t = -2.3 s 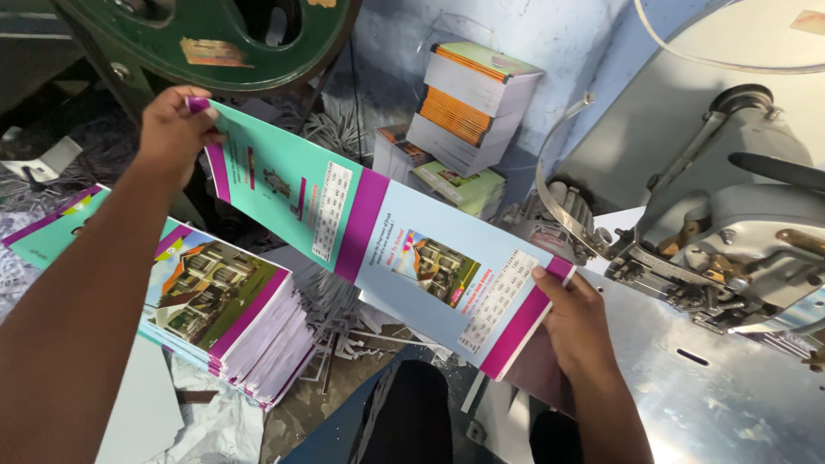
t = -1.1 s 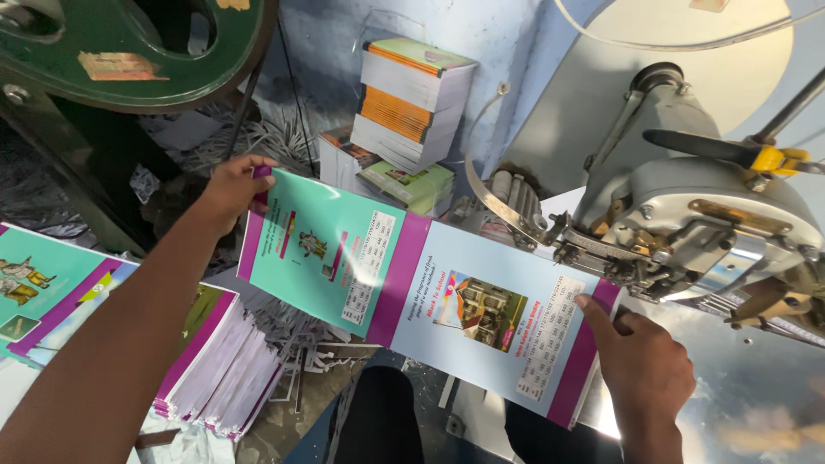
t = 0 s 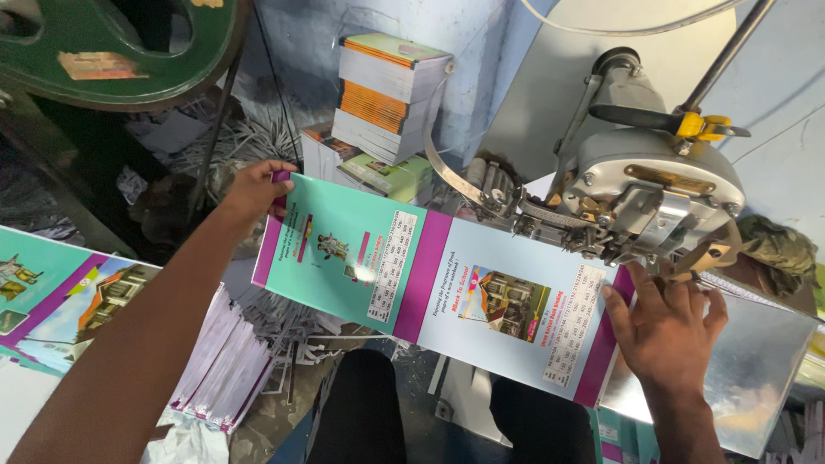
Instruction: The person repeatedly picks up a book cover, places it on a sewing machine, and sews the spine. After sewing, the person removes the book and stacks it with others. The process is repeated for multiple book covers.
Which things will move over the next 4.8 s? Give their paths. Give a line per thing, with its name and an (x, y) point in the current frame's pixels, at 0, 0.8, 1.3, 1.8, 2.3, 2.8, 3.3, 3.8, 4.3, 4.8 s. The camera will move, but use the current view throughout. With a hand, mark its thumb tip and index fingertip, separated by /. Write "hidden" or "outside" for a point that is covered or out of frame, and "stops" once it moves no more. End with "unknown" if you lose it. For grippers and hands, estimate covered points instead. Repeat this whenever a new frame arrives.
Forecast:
teal and blue booklet with purple bands: (423, 276) (426, 278) (437, 281) (468, 290) (487, 293) (491, 295) (516, 302) (538, 309) (541, 311) (554, 314)
left hand: (290, 185)/(293, 174) (292, 188)/(294, 173) (302, 189)/(297, 173) (328, 196)/(324, 177) (345, 203)/(343, 181) (348, 203)/(346, 179) (366, 211)/(363, 190) (388, 215)/(387, 193) (389, 215)/(389, 192) (398, 220)/(389, 207)
right hand: (607, 296)/(636, 270) (610, 294)/(637, 263) (614, 292)/(631, 262) (639, 303)/(654, 269) (666, 305)/(682, 282) (669, 308)/(686, 286) (624, 293)/(638, 260) (643, 299)/(654, 268) (650, 300)/(658, 270) (641, 293)/(667, 269)

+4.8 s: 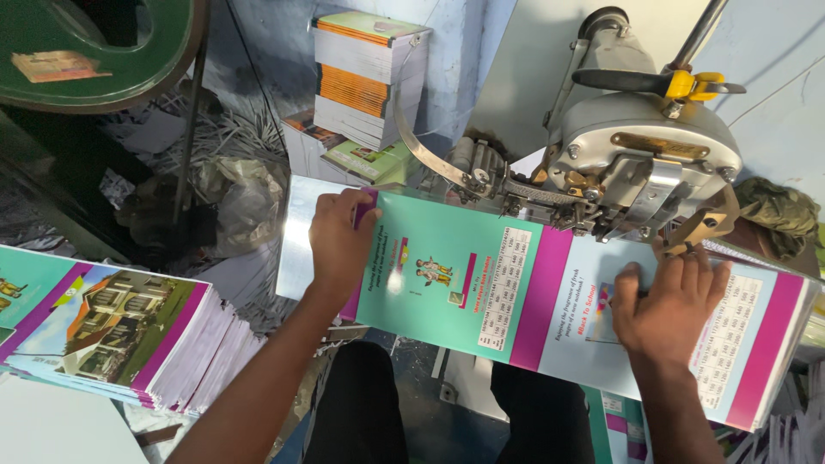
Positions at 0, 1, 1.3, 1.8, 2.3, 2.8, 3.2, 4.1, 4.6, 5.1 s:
teal and blue booklet with purple bands: (541, 299) (617, 317) (623, 318) (629, 318) (653, 325) (677, 330) (690, 333) (723, 335) (746, 344) (776, 349)
left hand: (376, 212)/(365, 199) (440, 240)/(440, 218) (444, 240)/(445, 221) (448, 240)/(451, 222) (467, 251)/(475, 232) (490, 264)/(499, 238) (501, 267)/(510, 243) (515, 273)/(528, 246) (526, 288)/(533, 252) (539, 297)/(551, 260)
right hand: (631, 271)/(656, 244) (644, 284)/(656, 249) (654, 282)/(665, 250) (651, 280)/(672, 255) (616, 279)/(627, 241) (642, 285)/(656, 252) (654, 284)/(673, 262) (612, 276)/(620, 238) (632, 279)/(635, 243) (654, 287)/(666, 271)

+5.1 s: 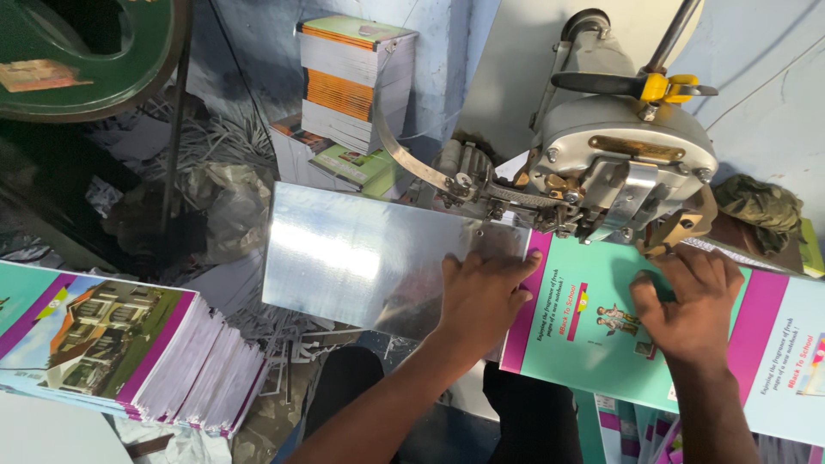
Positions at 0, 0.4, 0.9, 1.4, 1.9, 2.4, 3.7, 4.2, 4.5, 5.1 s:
teal and blue booklet with purple bands: (755, 342) (760, 337) (762, 357) (761, 354) outside outside outside outside outside outside
left hand: (525, 296)/(536, 259) (527, 294)/(539, 259) (536, 299)/(547, 261) (536, 295)/(553, 260) (587, 318)/(570, 301) (664, 279)/(695, 370) (646, 357)/(657, 323) (675, 378)/(672, 349) (681, 362)/(672, 335) (653, 373)/(659, 366)
right hand: (638, 283)/(650, 267) (642, 281)/(650, 257) (691, 312)/(696, 250) (804, 316)/(778, 281) outside outside outside outside outside outside

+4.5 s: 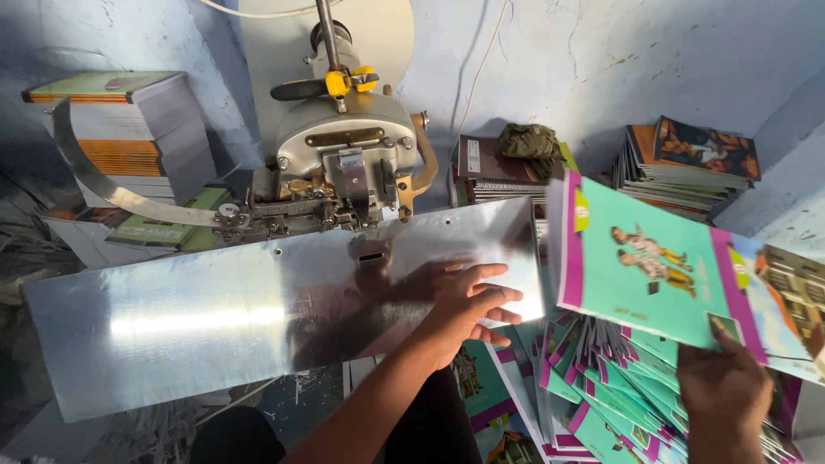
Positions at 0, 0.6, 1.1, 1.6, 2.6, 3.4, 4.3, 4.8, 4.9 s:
teal and blue booklet with purple bands: (737, 294) (699, 349) (699, 349) (699, 349) (699, 349) hidden hidden hidden hidden
left hand: (505, 293)/(503, 271) (495, 310)/(504, 301) (454, 284)/(460, 269) (422, 283)/(416, 257) (323, 298)/(318, 268) (166, 349)/(152, 330) outside outside outside
right hand: (729, 337)/(714, 310) (654, 356)/(641, 351) (654, 306)/(647, 302) (518, 260)/(525, 235) (364, 290)/(366, 259) (205, 327)/(183, 298) (178, 346)/(159, 304) stops

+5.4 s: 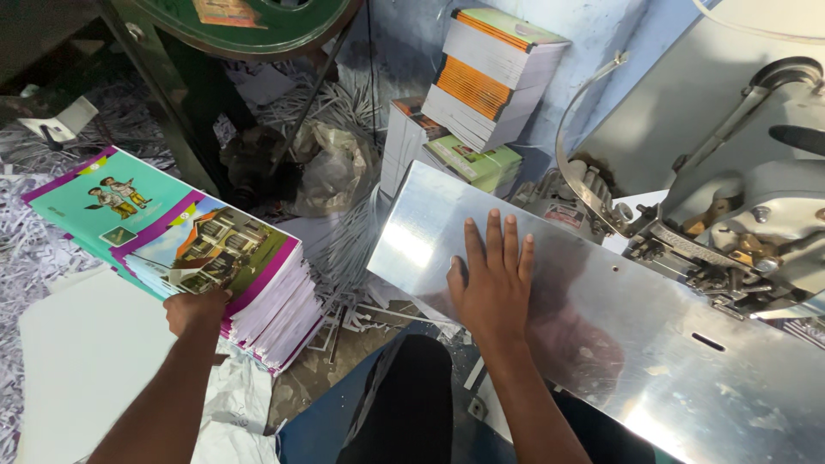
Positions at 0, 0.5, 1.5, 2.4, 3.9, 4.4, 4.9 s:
teal and blue booklet with purple bands: (157, 226) (160, 235) (227, 251) (297, 256) (327, 258) (379, 274) (430, 285)
left hand: (228, 292)/(180, 306) (232, 297)/(232, 299) (326, 313)/(327, 298) (372, 225)/(369, 171) (392, 243)/(399, 227) (436, 251)/(415, 228) (342, 151)/(324, 164)
right hand: (456, 263)/(471, 223) (441, 266)/(456, 231) (338, 288)/(341, 276) (423, 293)/(419, 282) (452, 300)/(452, 294) (538, 333)/(534, 323) (618, 370)/(609, 356)

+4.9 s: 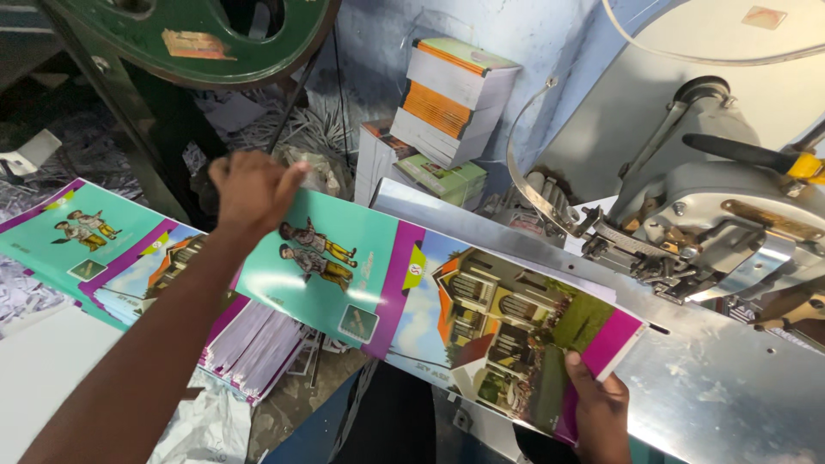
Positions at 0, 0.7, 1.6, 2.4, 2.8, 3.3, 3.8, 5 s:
teal and blue booklet with purple bands: (392, 290) (394, 274) (373, 257) (327, 262) (275, 234) (275, 189) (352, 223) (453, 276)
left hand: (302, 169)/(286, 183) (207, 204)/(213, 205) (168, 145)/(161, 132) (137, 138)/(130, 128) (68, 123)/(58, 112) (74, 71)/(65, 59) (213, 103)/(207, 95) (331, 161)/(328, 156)
right hand: (573, 358)/(565, 347) (594, 345)/(576, 342) (711, 352)/(605, 328) (598, 363)/(571, 338) (512, 325)/(497, 314) (499, 278)/(488, 261) (541, 272)/(530, 261) (654, 319)/(658, 345)

